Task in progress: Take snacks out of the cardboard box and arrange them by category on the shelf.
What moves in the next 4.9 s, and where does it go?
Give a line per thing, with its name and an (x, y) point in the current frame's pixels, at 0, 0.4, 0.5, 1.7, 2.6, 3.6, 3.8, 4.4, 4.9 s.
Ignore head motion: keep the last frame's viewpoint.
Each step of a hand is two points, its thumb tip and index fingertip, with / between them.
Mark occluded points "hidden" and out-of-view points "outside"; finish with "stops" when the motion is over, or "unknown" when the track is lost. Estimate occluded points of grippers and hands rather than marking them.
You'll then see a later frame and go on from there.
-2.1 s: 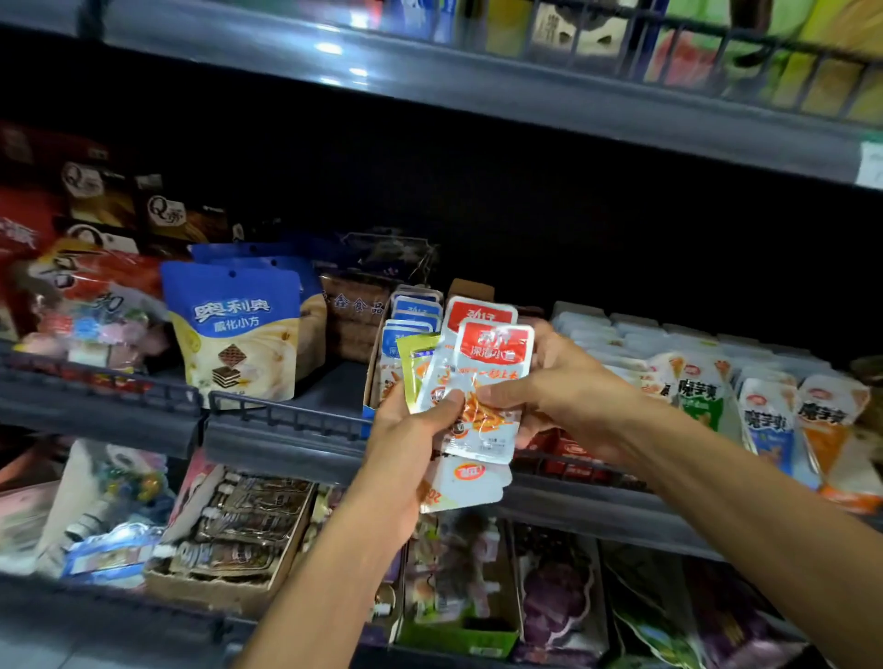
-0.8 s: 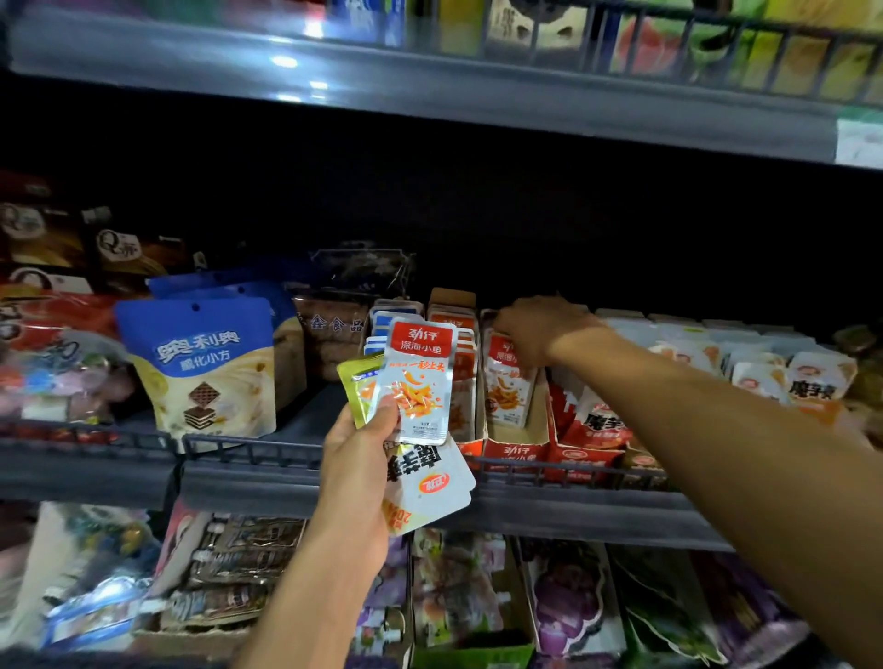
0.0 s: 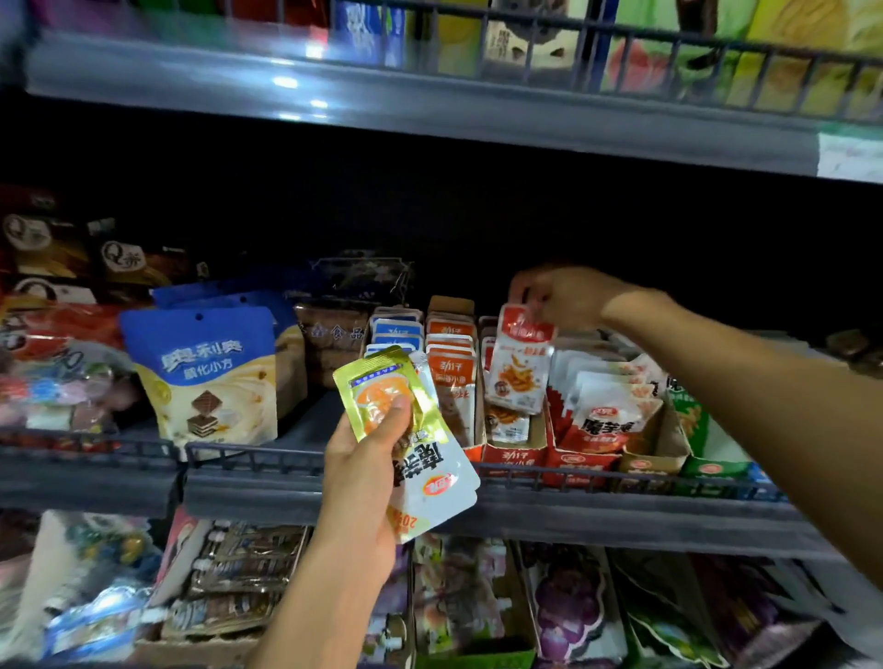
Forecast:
red and white fish snack packet: (519, 360) (509, 401) (512, 391) stops
yellow and white konjac snack packet: (407, 441) (416, 437) (415, 421) (773, 377) (689, 404) hidden hidden hidden hidden
yellow and white konjac snack packet: hidden hidden hidden (584, 476) (552, 456) (668, 384) (649, 409) (647, 399) (647, 399)
blue and white fish snack packet: hidden hidden hidden (659, 438) (604, 538) (550, 468) (542, 464) (442, 373) (384, 397)
left hand: (410, 401)/(413, 392) (409, 419)/(412, 397) (413, 411)/(409, 387) (638, 490)/(638, 466) (621, 475)/(592, 451) (535, 490)/(537, 454) (532, 482)/(534, 445) (433, 423)/(441, 428) (401, 466)/(388, 422)
right hand: (521, 309)/(509, 303) (479, 332)/(478, 326) (449, 344)/(462, 351) (803, 359)/(799, 339) (642, 495)/(635, 475) (678, 342)/(673, 317) (660, 380)/(657, 345) (490, 339)/(486, 339) (388, 350)/(382, 344)

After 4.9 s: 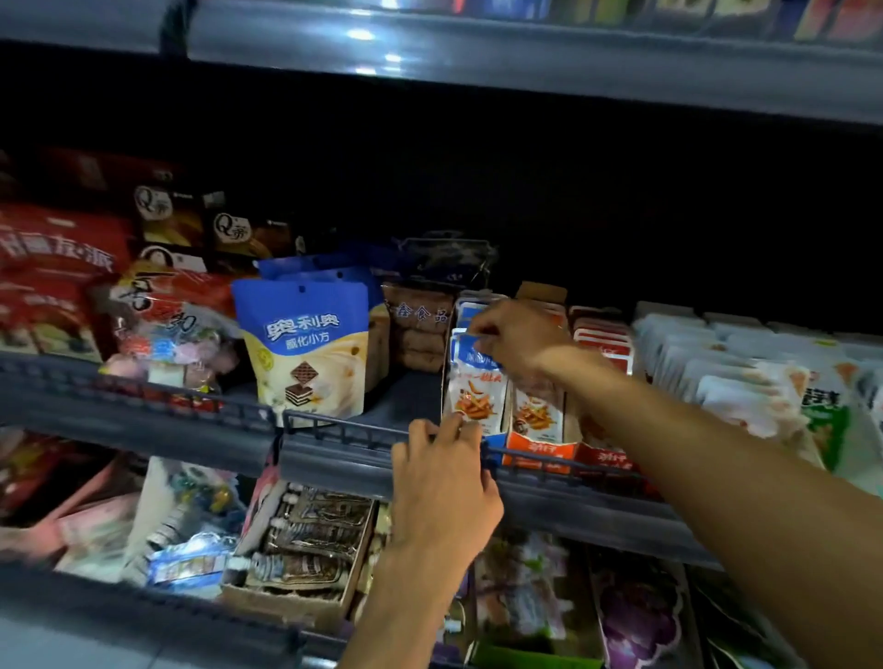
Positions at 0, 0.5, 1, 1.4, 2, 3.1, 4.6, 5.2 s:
left hand: (492, 457)/(478, 410) (495, 460)/(483, 410) (497, 463)/(480, 415) (498, 462)/(480, 411) (497, 465)/(481, 405) (467, 416)/(469, 408) (484, 409)/(486, 380) (486, 398)/(495, 376)
right hand: (477, 336)/(469, 330) (458, 377)/(465, 323) (469, 364)/(473, 291) (471, 355)/(480, 285) (499, 375)/(507, 297) (495, 366)/(493, 302) (539, 425)/(525, 429) (531, 419)/(530, 421)

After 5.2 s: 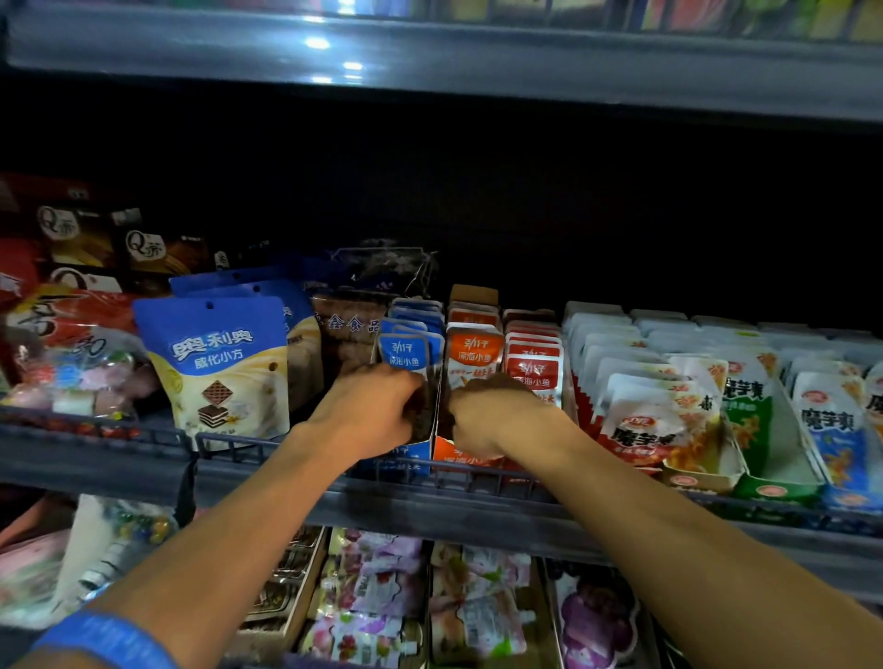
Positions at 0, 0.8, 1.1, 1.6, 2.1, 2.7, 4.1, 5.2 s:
left hand: (413, 409)/(424, 386) (413, 387)/(403, 357) (406, 393)/(422, 306) (393, 387)/(432, 299) (436, 403)/(448, 339) (463, 465)/(480, 440) (450, 467)/(475, 420) (447, 459)/(472, 414)
right hand: (459, 427)/(459, 429) (466, 415)/(460, 395) (467, 401)/(457, 312) (469, 362)/(462, 304) (471, 383)/(462, 315) (478, 392)/(467, 319) (478, 379)/(463, 303) (464, 362)/(458, 349)

